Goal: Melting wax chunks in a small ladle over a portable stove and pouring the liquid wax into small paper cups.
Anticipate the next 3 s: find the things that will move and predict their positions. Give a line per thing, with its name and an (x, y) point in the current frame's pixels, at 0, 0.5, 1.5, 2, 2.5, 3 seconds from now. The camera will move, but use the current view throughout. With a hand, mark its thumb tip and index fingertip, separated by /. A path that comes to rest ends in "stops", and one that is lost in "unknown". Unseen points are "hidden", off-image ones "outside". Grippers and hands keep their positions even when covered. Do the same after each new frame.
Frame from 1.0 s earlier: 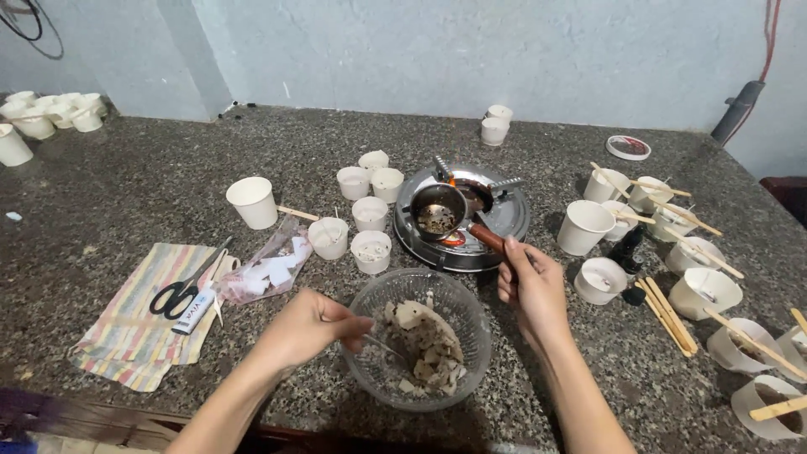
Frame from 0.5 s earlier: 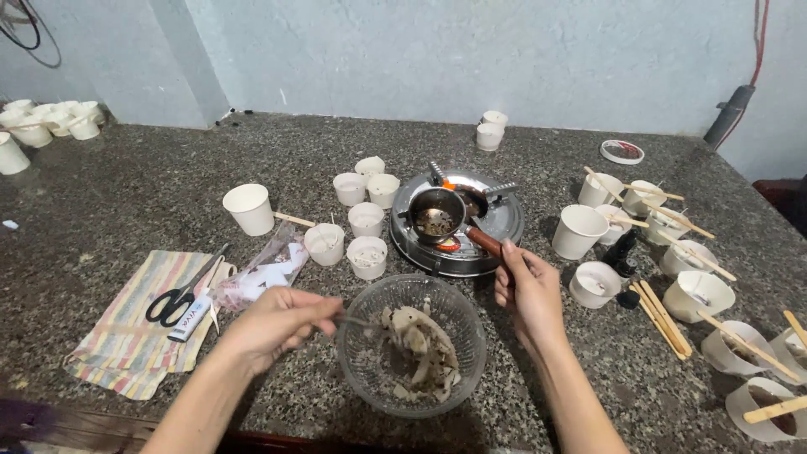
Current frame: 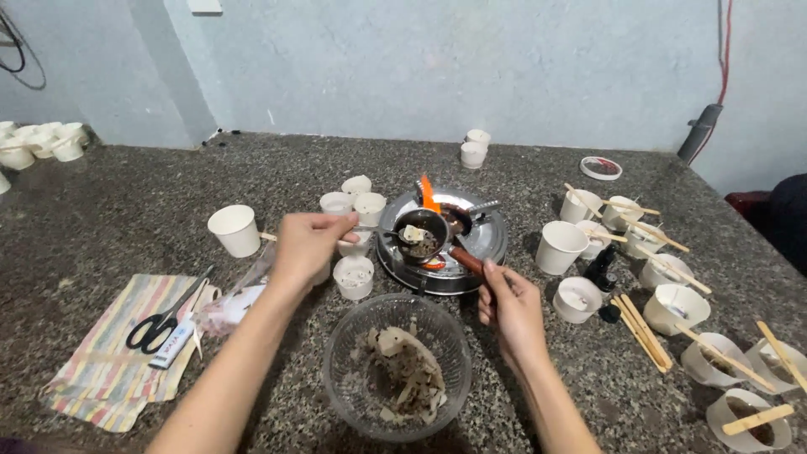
small metal ladle with wooden handle: (438, 242) (449, 203) (448, 206) (451, 209) (450, 204) (437, 221)
metal spoon: (382, 232) (398, 194) (416, 192) (417, 194) (421, 188) (394, 203)
small pale wax chunk: (414, 233) (430, 203) (432, 204) (434, 208) (436, 201) (422, 221)
left hand: (356, 219)/(355, 222) (381, 184)/(389, 182) (414, 181)/(417, 188) (408, 183)/(413, 189) (411, 182)/(416, 185) (379, 170)/(386, 186)
right hand: (488, 259)/(477, 273) (496, 227)/(488, 234) (492, 222)/(480, 231) (498, 226)/(486, 234) (492, 224)/(481, 232) (491, 224)/(485, 257)

